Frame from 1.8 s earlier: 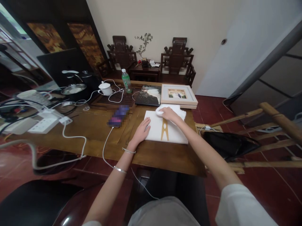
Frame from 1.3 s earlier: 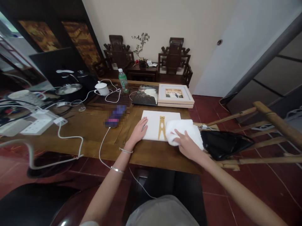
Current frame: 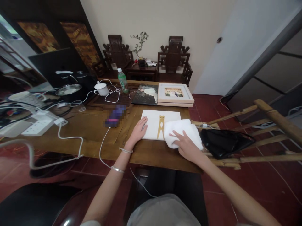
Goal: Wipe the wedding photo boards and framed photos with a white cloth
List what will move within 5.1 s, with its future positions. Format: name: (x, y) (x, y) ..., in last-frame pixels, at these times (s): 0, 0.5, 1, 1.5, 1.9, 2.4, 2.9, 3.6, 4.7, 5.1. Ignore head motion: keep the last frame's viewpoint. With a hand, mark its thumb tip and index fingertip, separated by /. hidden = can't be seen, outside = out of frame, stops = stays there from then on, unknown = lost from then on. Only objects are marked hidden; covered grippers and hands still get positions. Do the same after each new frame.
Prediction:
white cloth: (182, 133) (179, 116) (183, 137) (178, 113) (180, 116) (182, 133) (178, 113) (182, 133) (182, 133) (178, 115)
right hand: (183, 148)/(172, 148) (176, 123)/(169, 121) (184, 152)/(172, 152) (176, 121)/(169, 120) (179, 124)/(170, 123) (184, 146)/(172, 145) (177, 121)/(169, 118) (185, 147)/(173, 146) (182, 146)/(170, 145) (172, 123)/(165, 119)

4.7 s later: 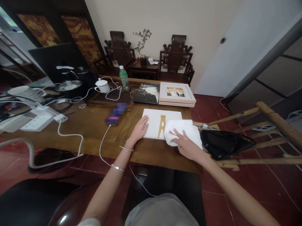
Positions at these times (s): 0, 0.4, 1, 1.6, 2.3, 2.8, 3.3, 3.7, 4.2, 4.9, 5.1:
white cloth: (182, 133) (179, 115) (173, 135) (171, 117) (167, 136) (166, 125) (166, 130) (166, 134) (165, 130) (165, 130) (166, 134)
right hand: (182, 146)/(170, 144) (173, 123)/(166, 119) (168, 150)/(161, 147) (167, 127)/(159, 123) (161, 152)/(155, 149) (163, 138)/(155, 135) (159, 143)/(153, 141) (159, 149)/(153, 146) (161, 143)/(153, 141) (160, 143)/(153, 141) (163, 149)/(154, 148)

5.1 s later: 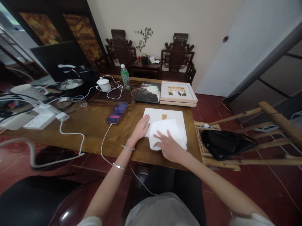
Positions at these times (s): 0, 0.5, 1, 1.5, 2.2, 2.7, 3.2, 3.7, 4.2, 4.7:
white cloth: (168, 134) (165, 115) (161, 130) (161, 111) (183, 113) (186, 135) (182, 114) (184, 135) (181, 117) (183, 128)
left hand: (149, 123)/(151, 117) (149, 122)/(151, 117) (144, 118)/(149, 115) (149, 122)/(152, 118) stops
right hand: (164, 149)/(155, 147) (161, 125)/(154, 121) (162, 142)/(152, 146) (155, 118)/(148, 116) (181, 120)/(173, 118) (189, 152)/(177, 153) (179, 123)/(171, 119) (186, 151)/(175, 151) (181, 126)/(172, 124) (184, 144)/(173, 142)

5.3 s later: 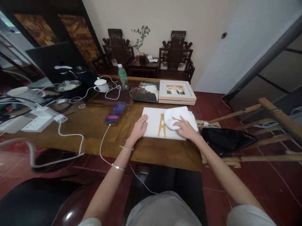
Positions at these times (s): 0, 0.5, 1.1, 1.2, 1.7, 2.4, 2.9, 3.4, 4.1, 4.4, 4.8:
white cloth: (180, 118) (180, 119) (180, 119) (179, 116) (181, 123) (181, 125) (180, 123) (183, 135) (179, 114) (181, 127) (180, 122)
right hand: (180, 129)/(171, 128) (179, 132)/(170, 130) (179, 131)/(170, 129) (178, 127)/(170, 125) (179, 136)/(170, 134) (181, 139)/(171, 139) (179, 137)/(171, 136) (184, 151)/(174, 152) (178, 124)/(169, 122) (181, 140)/(170, 139) (181, 135)/(171, 134)

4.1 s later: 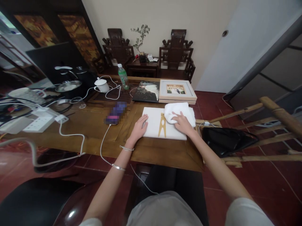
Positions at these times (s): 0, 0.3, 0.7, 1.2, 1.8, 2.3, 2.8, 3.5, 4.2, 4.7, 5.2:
white cloth: (179, 114) (182, 126) (180, 122) (179, 110) (183, 133) (178, 118) (169, 133) (169, 115) (169, 133) (170, 117) (169, 127)
right hand: (178, 123)/(170, 122) (182, 140)/(171, 139) (182, 135)/(171, 134) (178, 119)/(169, 118) (186, 148)/(174, 149) (172, 128)/(164, 122) (166, 149)/(158, 148) (165, 125)/(156, 122) (167, 150)/(158, 149) (168, 128)/(158, 126) (166, 142)/(158, 140)

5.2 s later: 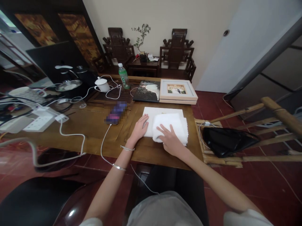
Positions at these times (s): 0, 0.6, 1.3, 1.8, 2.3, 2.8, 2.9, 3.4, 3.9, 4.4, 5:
white cloth: (170, 127) (169, 115) (179, 122) (183, 123) (182, 125) (167, 125) (167, 131) (166, 116) (162, 128) (160, 110) (186, 131)
right hand: (167, 142)/(158, 140) (165, 126)/(157, 123) (181, 135)/(170, 134) (181, 136)/(172, 133) (183, 137)/(173, 135) (162, 138)/(154, 137) (163, 146)/(155, 146) (163, 127)/(155, 125) (162, 141)/(154, 144) (155, 117)/(147, 115) (188, 147)/(178, 146)

